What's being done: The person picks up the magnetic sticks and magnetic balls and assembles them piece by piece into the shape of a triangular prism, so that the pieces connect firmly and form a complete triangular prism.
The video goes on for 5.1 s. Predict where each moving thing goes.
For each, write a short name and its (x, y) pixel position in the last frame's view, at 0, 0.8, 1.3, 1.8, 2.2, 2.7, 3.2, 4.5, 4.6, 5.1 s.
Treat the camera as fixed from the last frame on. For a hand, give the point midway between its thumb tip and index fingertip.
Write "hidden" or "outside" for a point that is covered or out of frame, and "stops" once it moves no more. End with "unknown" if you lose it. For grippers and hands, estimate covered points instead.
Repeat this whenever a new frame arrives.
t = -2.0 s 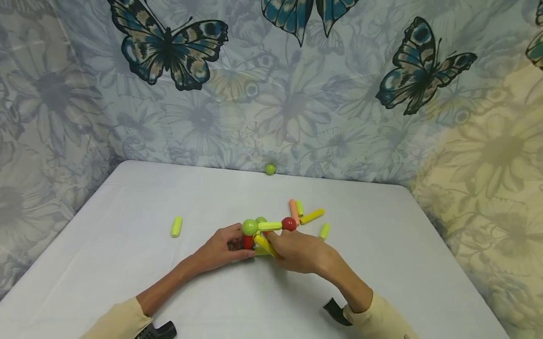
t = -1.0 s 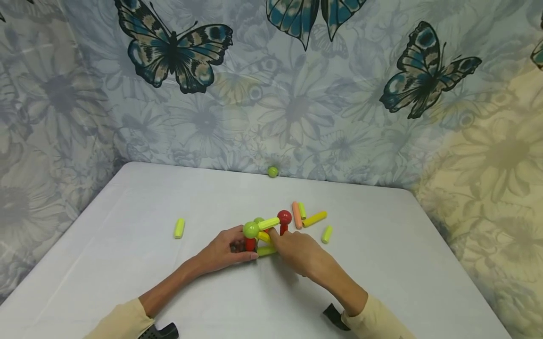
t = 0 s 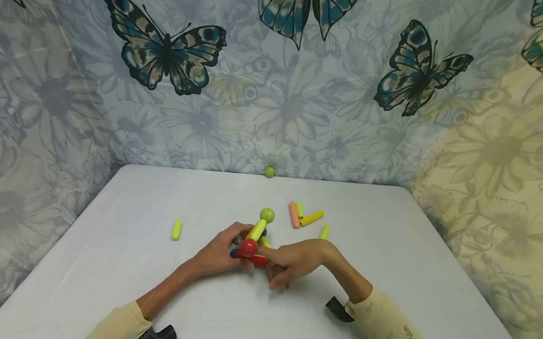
magnetic stick-and-ball frame: (255, 240) (266, 244) (267, 243) (266, 243) (266, 242) (266, 243) (266, 244) (261, 243) stops
short lime magnetic stick: (324, 233) (324, 233) (324, 233) (324, 233) (324, 233) (324, 233) (324, 233) (269, 256) (265, 256) (265, 263)
right hand: (270, 275) (287, 246) (289, 245) (293, 247) (308, 230) (329, 212) (333, 201) (277, 257) stops

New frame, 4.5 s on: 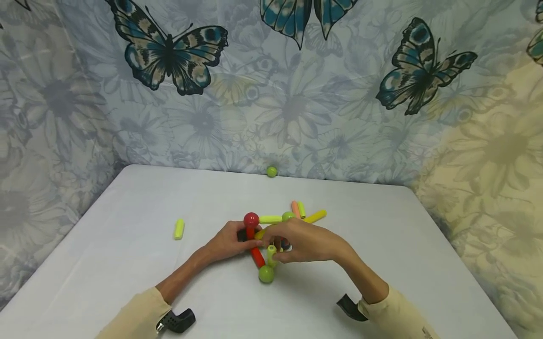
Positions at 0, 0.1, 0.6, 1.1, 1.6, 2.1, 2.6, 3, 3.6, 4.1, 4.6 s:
green magnetic ball: (272, 171) (272, 171) (272, 171) (272, 171) (281, 173) (291, 175) (266, 246) stops
short lime magnetic stick: (302, 210) (302, 210) (302, 210) (302, 210) (302, 210) (302, 210) (302, 210) (304, 211) (306, 212) (305, 201) (279, 232)
right hand: (279, 257) (273, 259) (275, 256) (286, 170) (282, 183) (295, 181) (272, 250) (289, 219) (316, 213) (312, 206) (289, 234)

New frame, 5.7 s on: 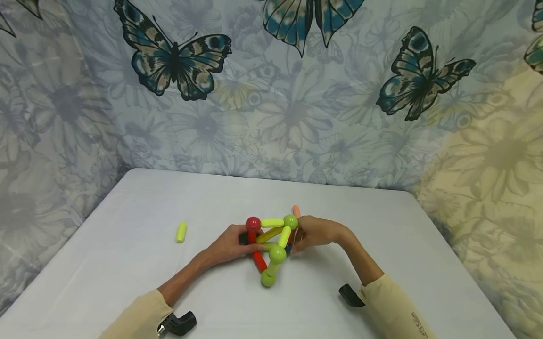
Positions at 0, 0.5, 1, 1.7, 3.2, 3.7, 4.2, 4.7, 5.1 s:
magnetic stick-and-ball frame: (271, 247) (270, 246) (271, 246) (274, 247) (271, 246) (268, 240) (272, 229) (270, 221) (269, 219)
short lime magnetic stick: (273, 267) (273, 268) (273, 267) (272, 267) (274, 268) (286, 255) (292, 238) (289, 229) hidden
green magnetic ball: (277, 254) (278, 256) (278, 254) (276, 253) (277, 254) (286, 241) (292, 224) (289, 216) (289, 217)
short lime magnetic stick: (284, 236) (284, 237) (284, 236) (284, 236) (284, 235) (279, 223) (278, 214) (276, 206) (275, 206)
short lime magnetic stick: (181, 233) (181, 233) (188, 232) (261, 243) (264, 238) (267, 235) (274, 228) (272, 220) (273, 220)
long peach magnetic stick: (296, 212) (296, 212) (296, 212) (296, 212) (296, 212) (296, 213) (297, 212) (286, 244) (268, 241)
left hand: (271, 244) (262, 240) (202, 233) (270, 247) (267, 233) (263, 253) (270, 251) (264, 247) (265, 247)
right hand: (296, 244) (294, 249) (293, 248) (293, 249) (293, 248) (301, 223) (311, 225) (302, 246) (286, 248)

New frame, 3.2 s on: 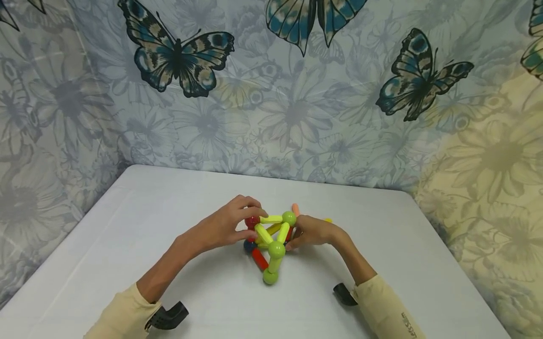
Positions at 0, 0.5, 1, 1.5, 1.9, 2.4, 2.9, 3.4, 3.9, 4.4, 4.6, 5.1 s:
magnetic stick-and-ball frame: (271, 243) (268, 237) (272, 226) (270, 218) (269, 217) (268, 217) (269, 218) (271, 218) (272, 219) (271, 218) (271, 218) (275, 219)
short lime magnetic stick: (274, 265) (285, 252) (292, 235) (289, 226) hidden hidden hidden hidden hidden hidden hidden hidden
green magnetic ball: (277, 250) (286, 238) (292, 222) (289, 214) (289, 214) (289, 214) (289, 214) (291, 217) (292, 218) (292, 218) (291, 218) (296, 216)
short lime magnetic stick: (283, 233) (279, 221) (278, 211) (276, 204) (275, 204) (275, 204) (275, 204) (278, 206) stops
short lime magnetic stick: (264, 234) (267, 232) (274, 226) (272, 217) (273, 218) (273, 217) (273, 218) (274, 219) (275, 220) (274, 220) (274, 219) (280, 220)
long peach magnetic stick: (295, 210) (296, 210) (297, 209) (287, 240) (269, 238) (277, 234) (271, 234) (273, 232) (273, 233) (272, 234) (272, 235) (279, 234)
left hand: (268, 229) (263, 250) (270, 248) (264, 244) (265, 244) (265, 243) (267, 243) (266, 244) (267, 244) (266, 246) (266, 245) (270, 241)
right hand: (292, 245) (300, 221) (311, 223) (302, 243) (286, 245) (287, 242) (287, 242) (285, 240) (286, 242) (285, 245) (285, 245) (291, 241)

